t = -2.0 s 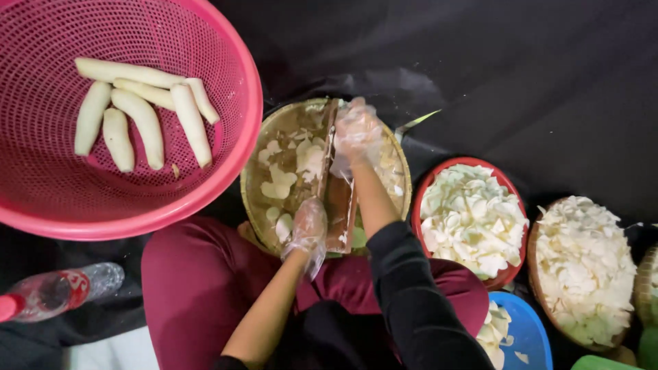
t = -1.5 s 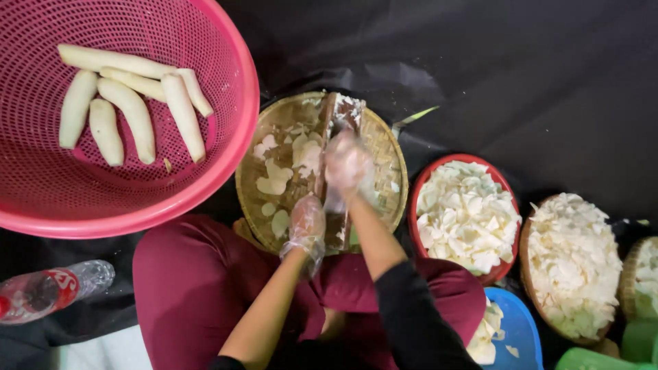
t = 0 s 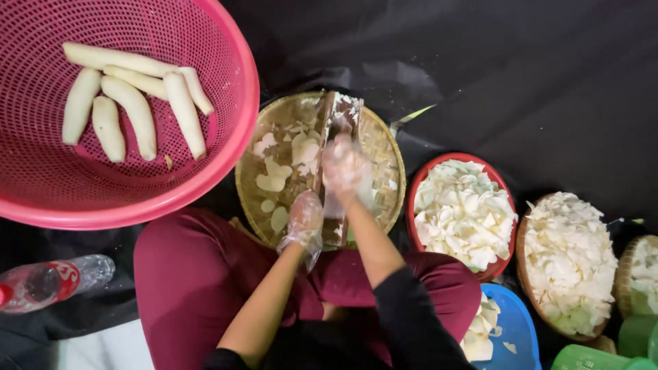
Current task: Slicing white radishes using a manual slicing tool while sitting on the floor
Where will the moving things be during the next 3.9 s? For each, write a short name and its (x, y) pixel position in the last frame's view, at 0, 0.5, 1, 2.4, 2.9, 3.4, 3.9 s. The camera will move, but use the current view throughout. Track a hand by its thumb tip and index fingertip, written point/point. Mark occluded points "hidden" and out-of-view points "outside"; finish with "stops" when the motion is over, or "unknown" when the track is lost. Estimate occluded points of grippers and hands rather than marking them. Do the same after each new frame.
peeled white radish piece: (340, 146) (339, 167) (338, 190) (366, 180) stops
wooden slicer: (337, 170) (335, 172) (340, 166) (336, 164) (324, 160) (329, 164) (337, 167)
left hand: (315, 194)/(317, 200) (310, 205)/(311, 214) (317, 194)/(315, 197) (310, 165)/(312, 166) (302, 169)/(293, 164) (330, 165)/(318, 164) (316, 167)/(306, 163)
right hand: (341, 136)/(342, 136) (343, 88)/(343, 97) (333, 156)/(335, 166) (369, 183)/(373, 171) (370, 184)/(377, 168) (374, 168)/(370, 169) (363, 186)/(375, 169)

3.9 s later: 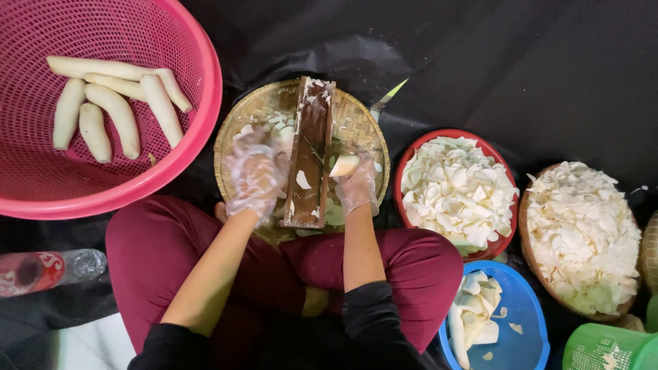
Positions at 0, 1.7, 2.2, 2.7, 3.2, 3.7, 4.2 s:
left hand: (289, 155)/(281, 152) (289, 171)/(294, 180) (297, 178)/(299, 188) (291, 185)/(292, 186) (297, 183)/(296, 199) (294, 189)/(292, 186) (298, 185)/(297, 182)
right hand: (344, 173)/(355, 155) (292, 169)/(300, 157) (300, 72)/(305, 80) (288, 128)/(295, 125) (304, 76)/(308, 86) (289, 136)/(291, 133) (307, 73)/(312, 77)

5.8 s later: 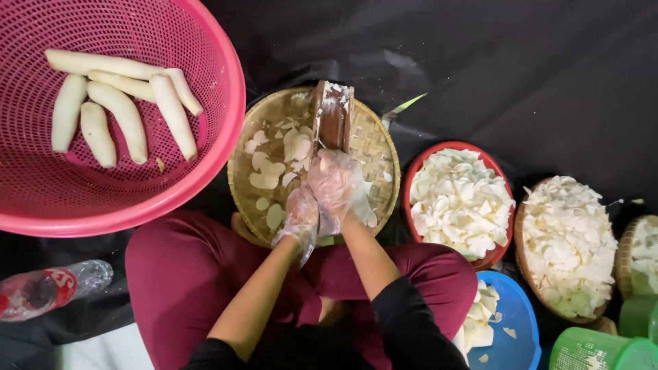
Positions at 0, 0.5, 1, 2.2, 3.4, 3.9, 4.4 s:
left hand: (309, 183)/(304, 170) (311, 198)/(306, 195) (307, 194)/(301, 199) (303, 190)/(300, 182) (333, 194)/(317, 174) (331, 183)/(316, 171) (328, 179)/(318, 179)
right hand: (318, 152)/(317, 153) (325, 115)/(325, 115) (323, 78)/(327, 88) (326, 86)/(326, 94) (355, 168)/(357, 159) (364, 156)/(351, 153) (364, 155)/(350, 152)

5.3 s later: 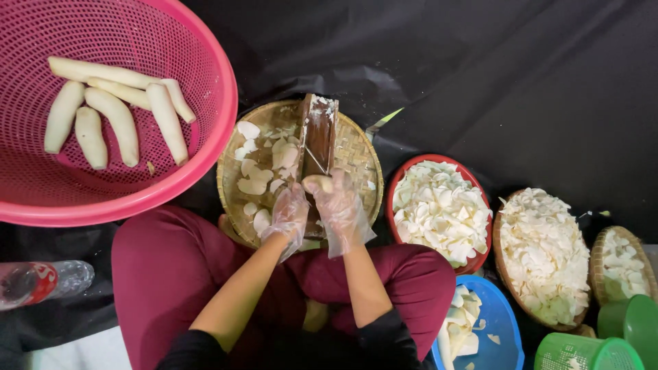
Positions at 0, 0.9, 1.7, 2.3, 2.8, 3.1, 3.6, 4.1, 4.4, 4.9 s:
peeled white radish piece: (318, 185) (308, 157) (308, 154) (311, 171) (312, 150) (312, 142) (311, 174) (313, 150) (314, 129) (311, 170)
right hand: (307, 181)/(330, 174) (298, 153)/(313, 160) (303, 158)/(321, 155) (307, 173)/(317, 174) (308, 154)/(322, 152) (309, 144)/(323, 148) (310, 179)/(323, 180) (307, 150)/(316, 160) (309, 131)/(313, 140) (313, 166)/(316, 177)

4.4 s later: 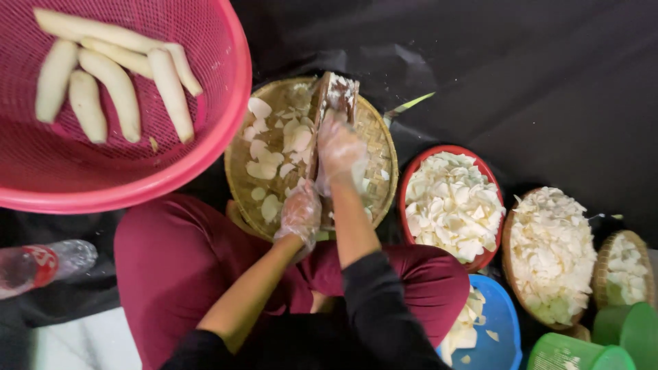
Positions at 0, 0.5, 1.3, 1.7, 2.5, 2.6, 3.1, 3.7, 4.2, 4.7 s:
peeled white radish piece: (333, 119) (328, 167) (328, 130) (329, 115) (329, 133) (326, 127) (327, 128) (330, 125) (326, 134) (328, 127)
left hand: (311, 189)/(301, 186) (313, 181)/(311, 198) (311, 181)/(306, 198) (308, 185)/(306, 201) (310, 182)/(308, 192) stops
right hand: (328, 122)/(331, 131) (331, 163)/(333, 175) (324, 125)/(328, 138) (333, 113)/(333, 124) (322, 130)/(328, 141) (324, 126)/(329, 136) (322, 133)/(324, 134) (327, 127)/(334, 132) (316, 137)/(322, 140) (324, 127)/(329, 136)

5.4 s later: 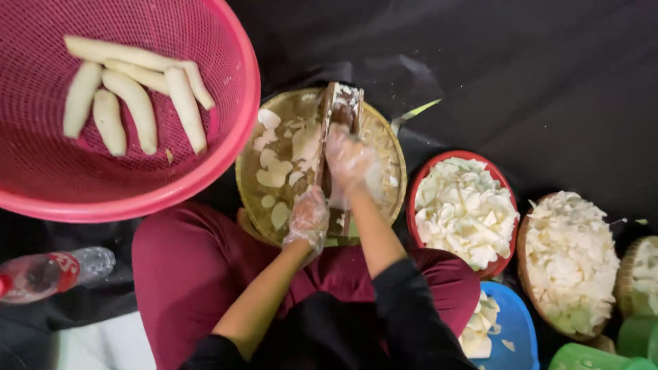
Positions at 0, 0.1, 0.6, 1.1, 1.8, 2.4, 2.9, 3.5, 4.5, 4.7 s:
peeled white radish piece: (338, 132) (339, 153) (336, 155) (339, 107) (330, 156) (341, 103) (336, 175) (341, 103) (335, 133) (337, 124)
wooden slicer: (337, 159) (340, 148) (339, 149) (337, 155) (332, 150) (336, 156) (338, 151) (337, 156) (337, 146) (340, 146)
right hand: (334, 130)/(340, 137) (335, 156)/(341, 161) (329, 157)/(337, 164) (341, 113)/(339, 123) (326, 162)/(331, 170) (334, 100)/(341, 111) (334, 182)/(337, 186) (337, 95)/(341, 109) (329, 134)/(331, 143) (330, 130)/(330, 137)

